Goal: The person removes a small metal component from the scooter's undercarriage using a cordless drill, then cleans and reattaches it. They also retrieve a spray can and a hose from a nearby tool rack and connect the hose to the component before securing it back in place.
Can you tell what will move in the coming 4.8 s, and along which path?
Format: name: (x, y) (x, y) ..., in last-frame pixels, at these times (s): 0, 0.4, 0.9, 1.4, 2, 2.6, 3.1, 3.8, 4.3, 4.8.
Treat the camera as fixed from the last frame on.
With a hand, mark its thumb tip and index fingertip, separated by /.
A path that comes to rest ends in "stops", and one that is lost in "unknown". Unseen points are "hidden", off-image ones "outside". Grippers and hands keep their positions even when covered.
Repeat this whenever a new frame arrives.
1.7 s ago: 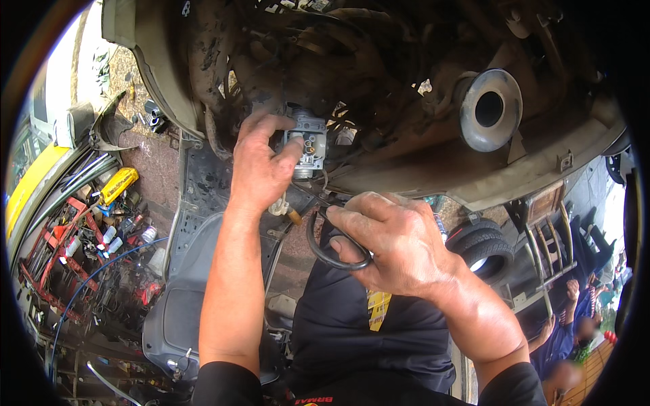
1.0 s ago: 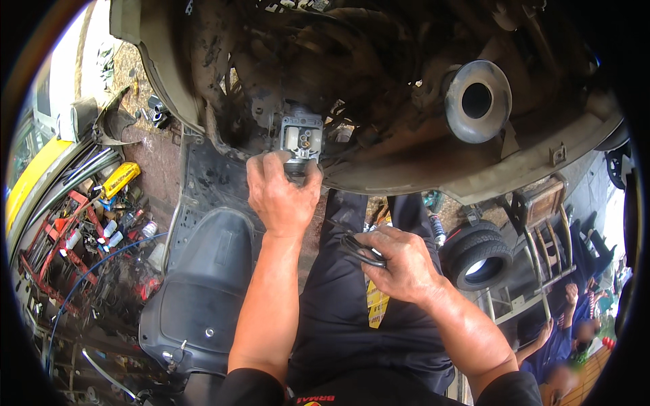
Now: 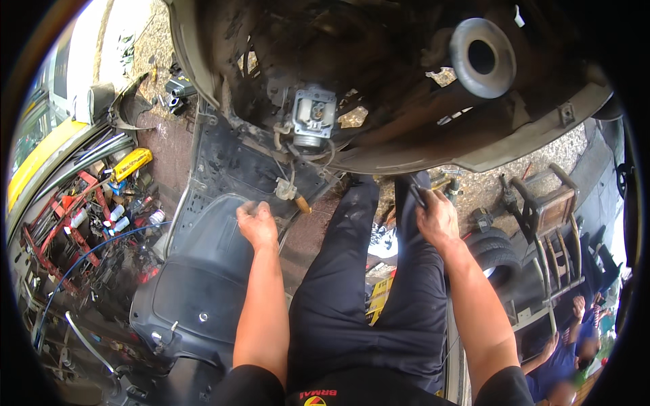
metal carburetor float bowl: (285, 189) (283, 190) (282, 196) (244, 276) (305, 176) (316, 113) (314, 114) (305, 107) (316, 106) (317, 107)
black loop-handled scissors: (418, 195) (394, 212) hidden hidden hidden hidden hidden hidden hidden hidden
left hand: (266, 199)/(254, 199) (295, 201)/(277, 194) (296, 208)/(277, 199) (273, 273)/(246, 259) (302, 193)/(304, 151) (289, 139)/(274, 99) (285, 130)/(278, 104) (324, 119)/(292, 88) (330, 117)/(295, 80) (323, 110)/(288, 80)
right hand: (420, 209)/(420, 191) (389, 219)/(392, 201) (367, 220)/(369, 203) (317, 276)/(302, 246) (336, 194)/(316, 136) (338, 139)/(337, 98) (337, 137)/(333, 96) (336, 140)/(331, 96) (342, 148)/(346, 100) (347, 138)/(347, 105)

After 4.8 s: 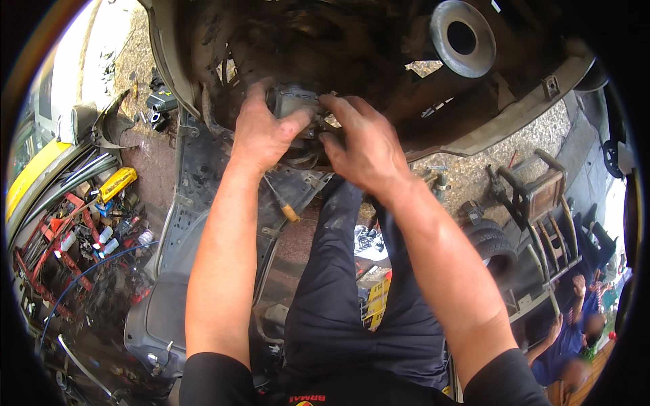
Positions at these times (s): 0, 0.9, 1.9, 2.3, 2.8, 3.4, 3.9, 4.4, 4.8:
teal cordless drill: hidden (424, 200) (484, 217) (450, 161) (447, 162) (445, 163) (448, 156) (443, 118) (442, 118)
metal carburetor float bowl: (298, 107) hidden (300, 103) (309, 103) (310, 105) (309, 102) (310, 103) (312, 107) (314, 109)
left hand: (304, 112)/(267, 85) (170, 102)/(173, 90) (305, 108)/(272, 86) (320, 116)/(271, 93) (321, 114)/(272, 93) (322, 114)/(271, 94) (321, 114)/(269, 91) (324, 118)/(276, 92) (323, 120)/(277, 92)
right hand: (330, 137)/(328, 104) (409, 202)/(406, 205) (470, 263)/(475, 237) (440, 219)/(441, 184) (437, 217)/(438, 183) (433, 215)/(437, 183) (434, 211)/(431, 169) (436, 181)/(428, 145) (436, 182)/(427, 142)

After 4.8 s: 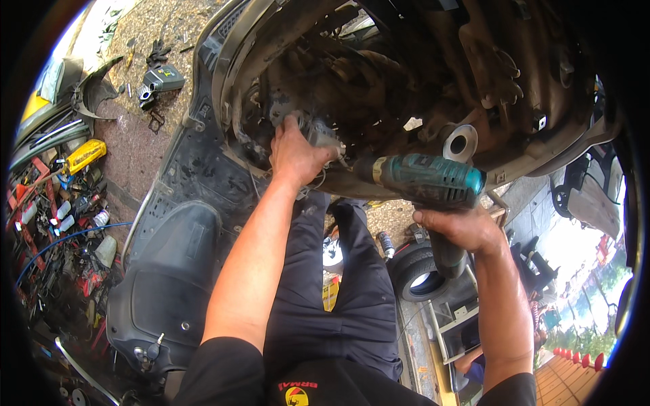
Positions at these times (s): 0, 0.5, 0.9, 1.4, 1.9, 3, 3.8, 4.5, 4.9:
teal cordless drill: (427, 179) (446, 186) (430, 154) (426, 152) (428, 151) (426, 126) (399, 184) (430, 197) (422, 199)
right hand: (415, 218)/(412, 190) (433, 225)/(434, 194) (413, 197)/(414, 172) (407, 193)/(408, 171) (408, 189)/(409, 169) (408, 165)/(406, 156) (410, 198)/(404, 165) (416, 234)/(420, 207) (409, 235)/(410, 206)

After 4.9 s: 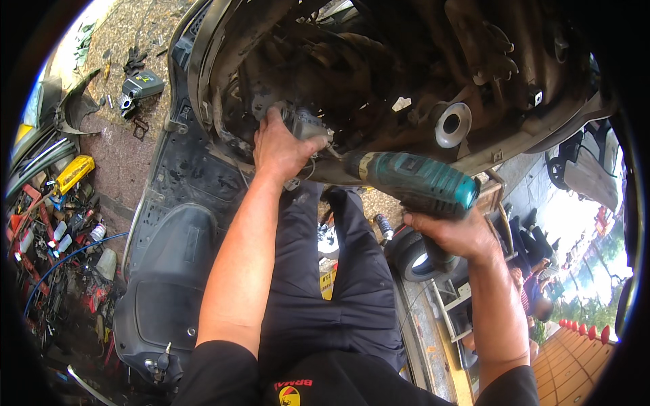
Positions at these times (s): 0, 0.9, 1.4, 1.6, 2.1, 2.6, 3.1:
teal cordless drill: (416, 183) (415, 180) (437, 185) (416, 184) (414, 179) (408, 201) (417, 171)
left hand: (320, 141)/(277, 105) (320, 141)/(278, 106) (316, 155)/(278, 104) stops
right hand: (406, 221)/(405, 191) (403, 211)/(402, 184) (422, 223)/(425, 194) (405, 222)/(408, 193) (402, 219)/(404, 186) (400, 231)/(397, 197) (399, 214)/(397, 183)

